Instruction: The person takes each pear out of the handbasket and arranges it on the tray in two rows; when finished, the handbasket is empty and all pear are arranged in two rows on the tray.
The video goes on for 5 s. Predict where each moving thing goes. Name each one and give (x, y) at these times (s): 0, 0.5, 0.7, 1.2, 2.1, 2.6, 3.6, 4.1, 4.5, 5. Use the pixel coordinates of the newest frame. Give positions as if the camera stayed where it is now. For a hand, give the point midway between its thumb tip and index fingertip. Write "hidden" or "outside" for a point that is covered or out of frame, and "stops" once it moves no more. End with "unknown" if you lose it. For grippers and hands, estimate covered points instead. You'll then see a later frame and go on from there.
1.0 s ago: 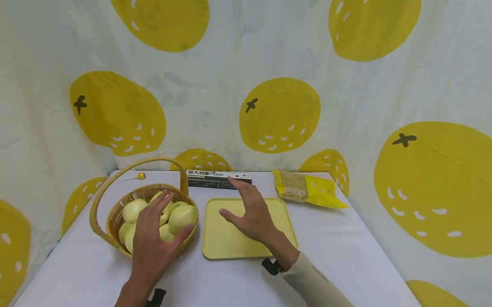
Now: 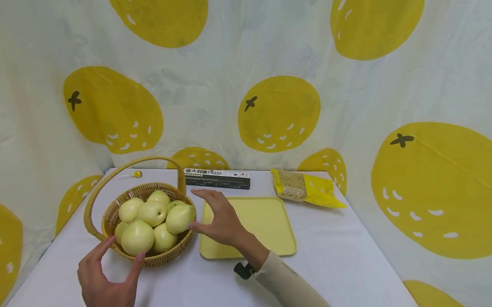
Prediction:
pale yellow pear: (180, 218) (180, 218) (179, 219) (180, 219) (188, 208) (204, 199) (216, 203) (217, 208) (218, 209) (212, 207)
right hand: (193, 210) (183, 217) (180, 220) (179, 219) (189, 208) (206, 198) (219, 202) stops

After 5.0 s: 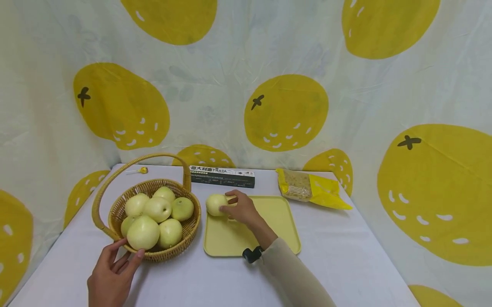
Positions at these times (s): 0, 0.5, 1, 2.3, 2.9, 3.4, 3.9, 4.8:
pale yellow pear: (143, 233) (143, 233) (143, 233) (143, 233) (143, 233) (143, 233) (143, 232) (157, 223)
right hand: (226, 203) (223, 204) (224, 202) (184, 209) (153, 227) (146, 228) (142, 231) (159, 221)

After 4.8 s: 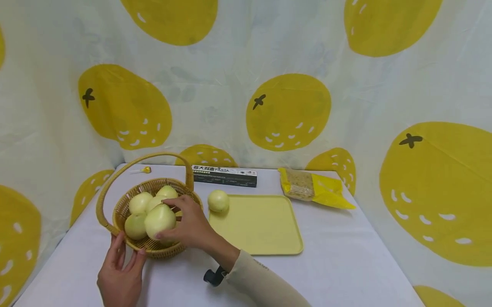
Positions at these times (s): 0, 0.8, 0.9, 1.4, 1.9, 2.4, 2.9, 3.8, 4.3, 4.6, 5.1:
pale yellow pear: (160, 222) (198, 202) (202, 200) (224, 190) (239, 188) (245, 190) (244, 197) (237, 203) (237, 204) (244, 208) (244, 208)
right hand: (162, 220) (202, 198) (207, 196) (231, 186) (248, 184) (253, 187) (252, 192) (245, 197) (246, 197) (248, 193) (242, 186)

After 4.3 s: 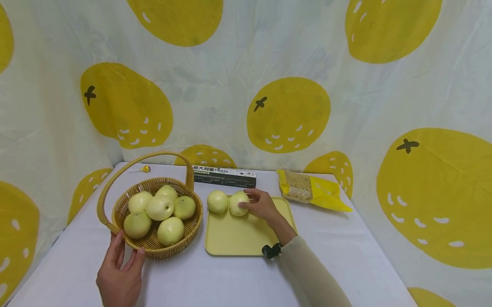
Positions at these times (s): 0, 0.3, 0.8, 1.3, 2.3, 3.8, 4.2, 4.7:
right hand: (245, 197) (248, 194) (242, 186) (229, 185) (185, 188) (154, 203) (157, 208) (156, 208)

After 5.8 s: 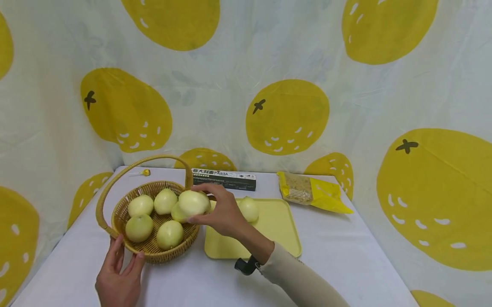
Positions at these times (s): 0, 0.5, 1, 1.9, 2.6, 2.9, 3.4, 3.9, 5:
pale yellow pear: (193, 205) (219, 206) (237, 211) (262, 214) (255, 209) (257, 209) (258, 204) stops
right hand: (193, 205) (219, 206) (239, 210) (265, 213) (257, 209) (259, 206) (260, 200) (261, 197) (265, 199)

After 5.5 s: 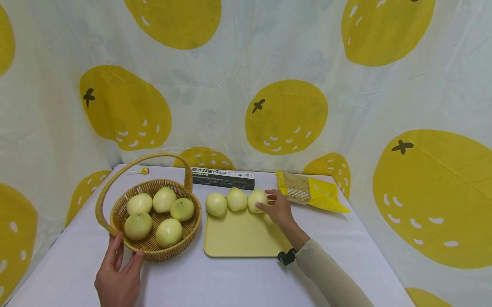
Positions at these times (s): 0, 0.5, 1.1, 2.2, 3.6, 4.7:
right hand: (266, 198) (267, 188) (248, 182) (189, 210) (165, 232) (165, 225)

